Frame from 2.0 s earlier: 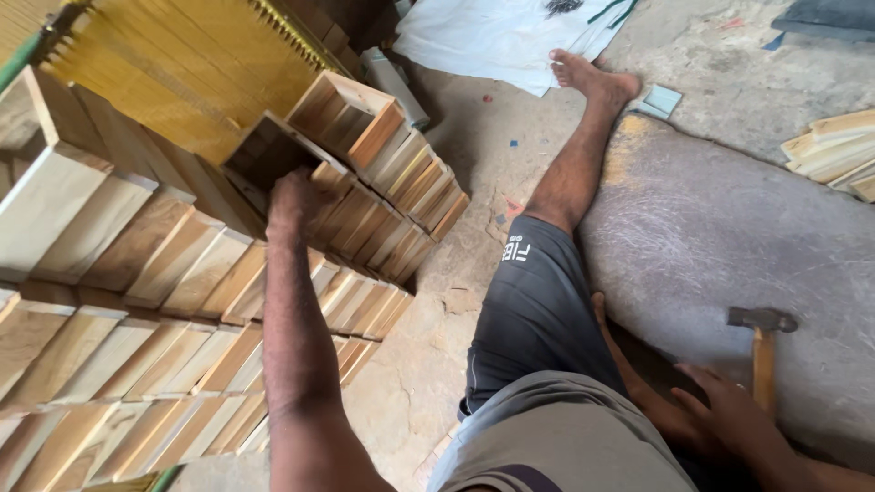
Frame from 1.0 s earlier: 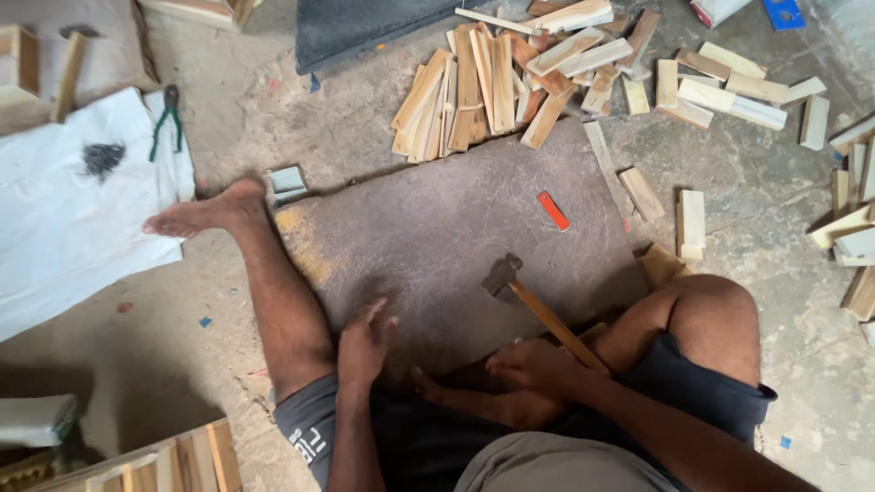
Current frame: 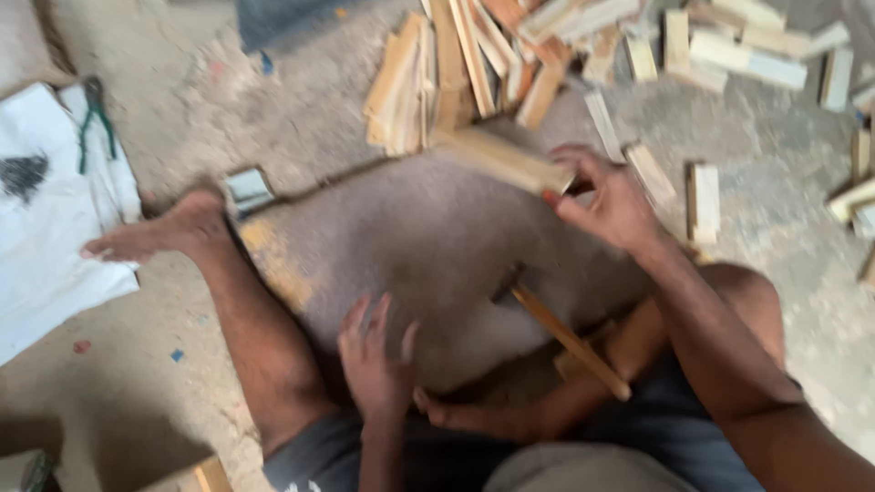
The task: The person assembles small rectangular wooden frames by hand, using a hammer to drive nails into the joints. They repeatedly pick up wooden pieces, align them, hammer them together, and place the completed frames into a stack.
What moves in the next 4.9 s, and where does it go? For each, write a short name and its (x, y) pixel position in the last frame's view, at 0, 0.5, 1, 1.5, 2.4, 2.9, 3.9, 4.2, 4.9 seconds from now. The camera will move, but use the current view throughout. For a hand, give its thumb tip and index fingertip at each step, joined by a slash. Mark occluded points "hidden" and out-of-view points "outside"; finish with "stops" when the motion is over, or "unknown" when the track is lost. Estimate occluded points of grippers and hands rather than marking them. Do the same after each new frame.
hammer with wooden handle: (554, 325) (554, 325) (554, 325) (554, 325) (554, 325) (554, 325) (599, 342) (650, 262) (544, 367)
long pale wooden slat: (503, 160) (410, 376) (388, 373) (379, 390) (411, 337) (437, 336) (401, 364) (393, 363) (435, 285)
short pale wooden slat: (706, 198) (688, 176) (686, 136) (503, 308) (455, 309) (466, 299) hidden hidden (353, 249)
left hand: (419, 327)/(392, 296) (376, 346)/(384, 317) (314, 348)/(348, 311) (298, 350)/(322, 311) (400, 311)/(378, 276) (457, 314)/(438, 281) (449, 315)/(430, 284) (448, 310)/(423, 281) (352, 271)/(344, 296)
right hand: (554, 192)/(555, 156) (651, 153)/(679, 145) (688, 155)/(645, 136) (500, 321)/(502, 289) (456, 321)/(443, 283) (451, 313)/(437, 274) (581, 348)/(569, 315) (601, 342)/(571, 333) (584, 298)/(584, 295)

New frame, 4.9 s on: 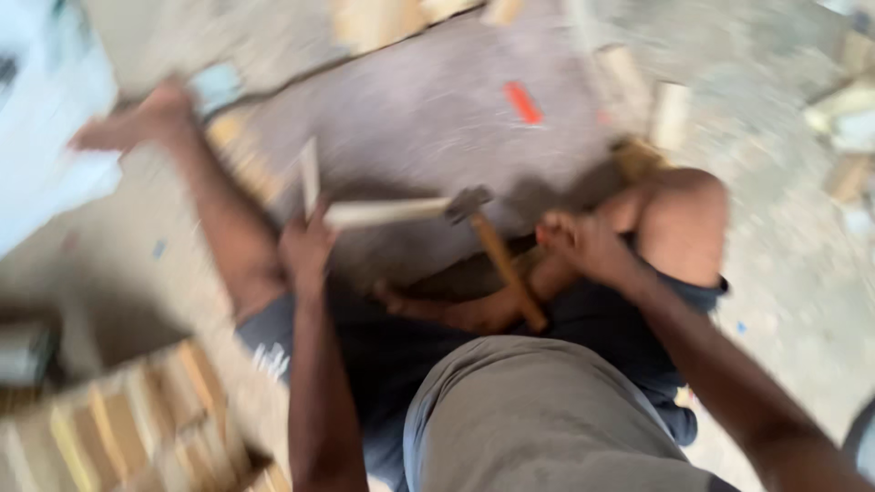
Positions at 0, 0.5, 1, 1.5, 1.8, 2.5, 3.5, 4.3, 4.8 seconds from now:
hammer with wooden handle: (498, 251) (498, 251) (498, 251) (498, 251) (498, 251) (498, 251) (498, 251) (598, 182) (570, 177)
long pale wooden slat: (387, 212) (371, 232) (354, 236) (308, 324) (331, 315) (347, 276) (351, 248) (348, 251) (347, 259)
short pale wooden slat: (310, 178) (298, 215) (285, 223) (397, 309) (396, 310) hidden hidden hidden hidden
short pale wooden slat: (670, 115) (648, 38) (501, 134) (437, 257) (427, 251) (420, 238) (419, 213) (417, 218) hidden
left hand: (318, 202)/(314, 228) (311, 231)/(293, 233) (388, 244)/(383, 224) (238, 322)/(227, 288) (282, 274)/(252, 248) (417, 263)/(388, 241) (419, 231)/(400, 199) (422, 235)/(402, 205) (419, 239)/(389, 202)
right hand: (548, 230)/(551, 227) (646, 60)/(648, 45) (514, 137)/(512, 95) (440, 287)/(424, 235) (431, 268)/(421, 229) (427, 253)/(417, 222) (412, 236)/(400, 197) (559, 261)/(555, 236) (552, 252)/(537, 234)

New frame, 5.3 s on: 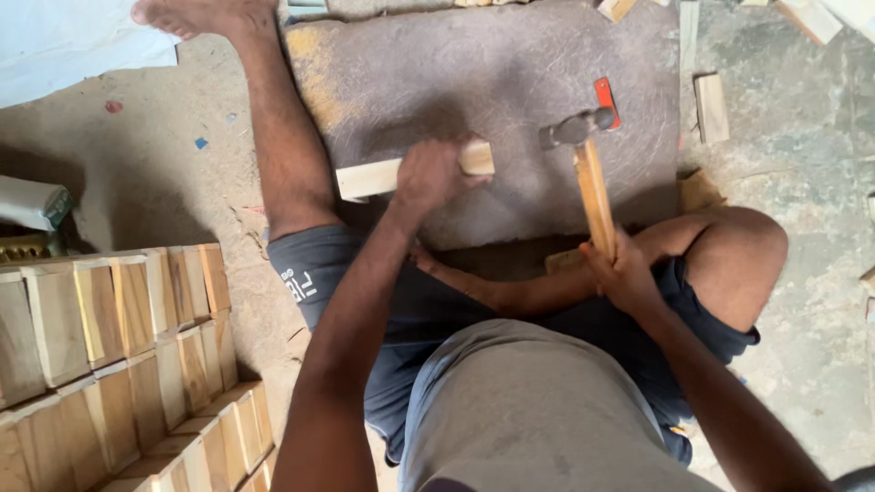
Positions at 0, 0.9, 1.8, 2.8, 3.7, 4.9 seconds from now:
hammer with wooden handle: (591, 184) (539, 238) (539, 238) (539, 238) (539, 238) (723, 114)
long pale wooden slat: (407, 171) (446, 171) (436, 155) hidden hidden hidden
short pale wooden slat: (353, 198) (379, 186) hidden hidden hidden hidden
short pale wooden slat: hidden (506, 150) (494, 129) hidden hidden hidden
long two-tone wooden slat: hidden (623, 5) (594, 160) (415, 163) (425, 156) (436, 143)
left hand: (489, 189)/(476, 136) (393, 200)/(387, 172) (372, 154)/(374, 142) (485, 163)/(473, 123) (500, 156)/(487, 112) (509, 150)/(500, 93)
right hand: (584, 256)/(590, 248) (605, 8)/outside (592, 213)/(571, 198) (587, 217)/(588, 204) (821, 39)/outside (637, 209)/(633, 184)

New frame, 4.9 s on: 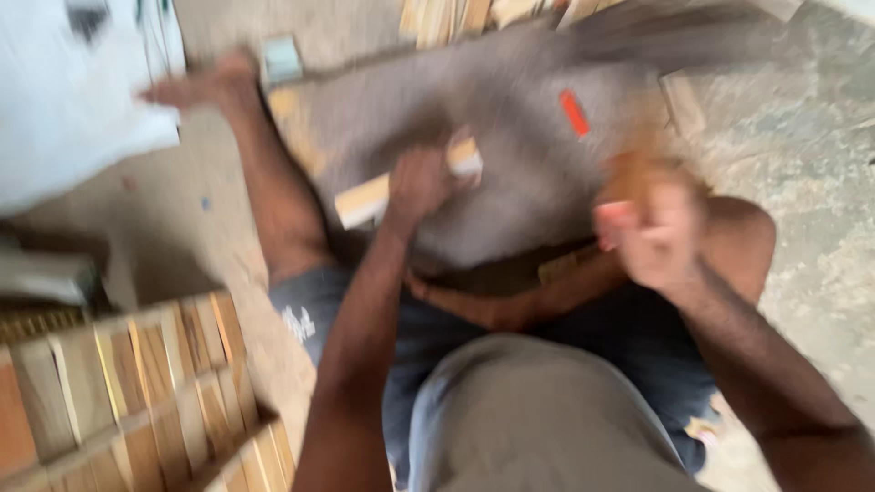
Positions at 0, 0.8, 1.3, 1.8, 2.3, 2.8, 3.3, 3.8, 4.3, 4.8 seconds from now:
hammer with wooden handle: (643, 123) (541, 205) (531, 208) (517, 200) (538, 242) (759, 215) (568, 136) (508, 248) stops
long pale wooden slat: hidden hidden hidden hidden hidden hidden hidden (402, 194) (271, 222) outside
short pale wooden slat: hidden hidden hidden hidden hidden hidden hidden (474, 264) (401, 271) hidden
short pale wooden slat: hidden hidden hidden hidden hidden hidden hidden (440, 96) (255, 107) hidden
long two-tone wooden slat: (406, 182) (400, 183) (391, 186) (411, 186) (415, 181) (400, 197) (419, 177) (511, 171) (379, 157) outside
left hand: (475, 177)/(458, 126) (372, 148)/(368, 127) (462, 199)/(448, 138) (478, 187)/(472, 151) (477, 184)/(470, 153) (464, 186)/(447, 140) (434, 191)/(419, 155) (428, 181)/(403, 146) (323, 252)/(249, 223) outside
right hand: (582, 223)/(577, 199) (549, 250)/(558, 257) (541, 256)/(547, 256) (536, 257)/(532, 254) (568, 264)/(576, 237) (696, 250)/(662, 209) (573, 227)/(584, 225) (532, 254)/(545, 204) (474, 311)/(468, 256) (498, 305)/(486, 277)

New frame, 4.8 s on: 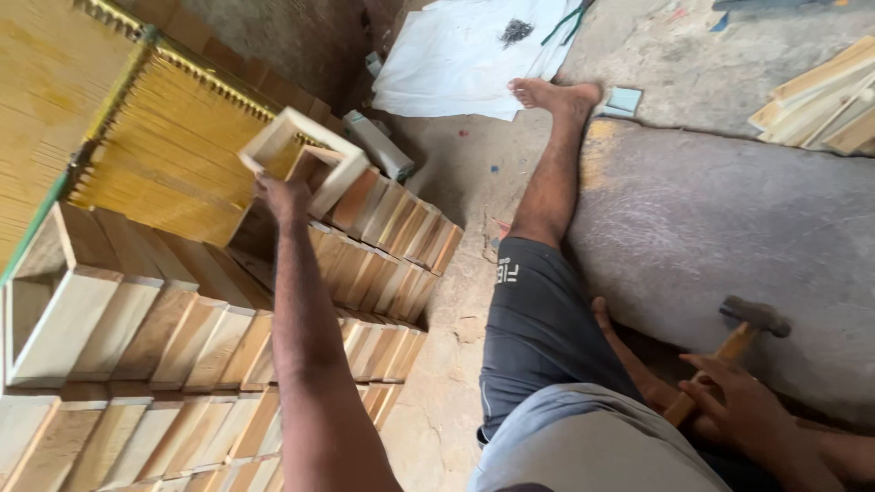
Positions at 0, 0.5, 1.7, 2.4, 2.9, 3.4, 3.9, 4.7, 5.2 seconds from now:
long pale wooden slat: (273, 182) (279, 205) hidden hidden hidden hidden hidden hidden hidden
long reddish wooden slat: hidden (871, 192) (871, 192) outside (604, 291) (597, 280) (616, 281) (624, 279) (625, 275)
short tan wooden slat: outside outside outside outside outside outside outside (797, 321) (814, 345)
left hand: (289, 200)/(256, 191) (351, 189)/(326, 175) (646, 282)/(653, 278) (686, 288)/(702, 259) (615, 282)/(632, 275) (607, 245)/(625, 252) (616, 246)/(640, 254) (618, 235)/(646, 244) (616, 230)/(647, 241)
right hand: (684, 385)/(687, 356) (697, 385)/(697, 360) (740, 351)/(753, 334) (840, 280)/outside outside outside outside (815, 327)/(873, 296) (816, 348)/(819, 347)

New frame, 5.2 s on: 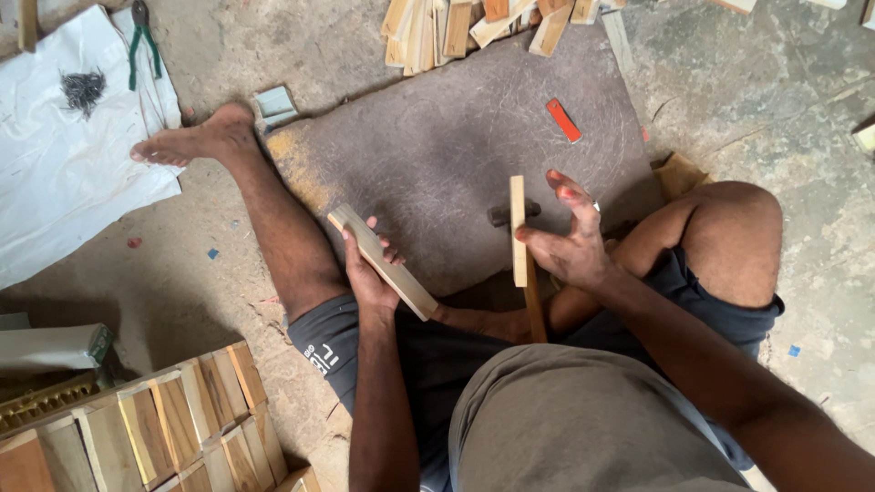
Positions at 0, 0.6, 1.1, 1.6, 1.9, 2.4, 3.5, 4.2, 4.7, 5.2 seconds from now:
hammer with wooden handle: (530, 287) (530, 287) (530, 287) (530, 287) (530, 287) (522, 255) (530, 217) (538, 266) stops
long reddish wooden slat: (383, 262) (392, 272) (383, 262) (406, 222) (417, 214) (406, 226) (387, 238) (429, 224) stops
short tan wooden slat: (518, 231) (466, 230) (456, 210) (466, 205) (468, 201) (467, 209) hidden (366, 201) (372, 211) (372, 211)
short brown wooden slat: hidden hidden hidden hidden hidden hidden hidden (685, 173) (669, 183) (685, 163)
left hand: (343, 235)/(374, 221) (351, 233)/(369, 215) (325, 230)/(336, 199) (466, 223)/(451, 186) (466, 217)/(456, 182) (459, 222)/(447, 191) (457, 221)/(441, 187) (370, 227)/(355, 221) (363, 212)/(341, 200) (352, 220)/(331, 211)
right hand: (520, 231)/(521, 234) (456, 230)/(464, 197) (457, 230)/(453, 192) (464, 225)/(458, 187) (460, 223)/(455, 183) (509, 275)/(513, 216) (561, 247)/(566, 233) (668, 155)/(674, 138) (670, 170)/(670, 160) (712, 140)/(724, 124)

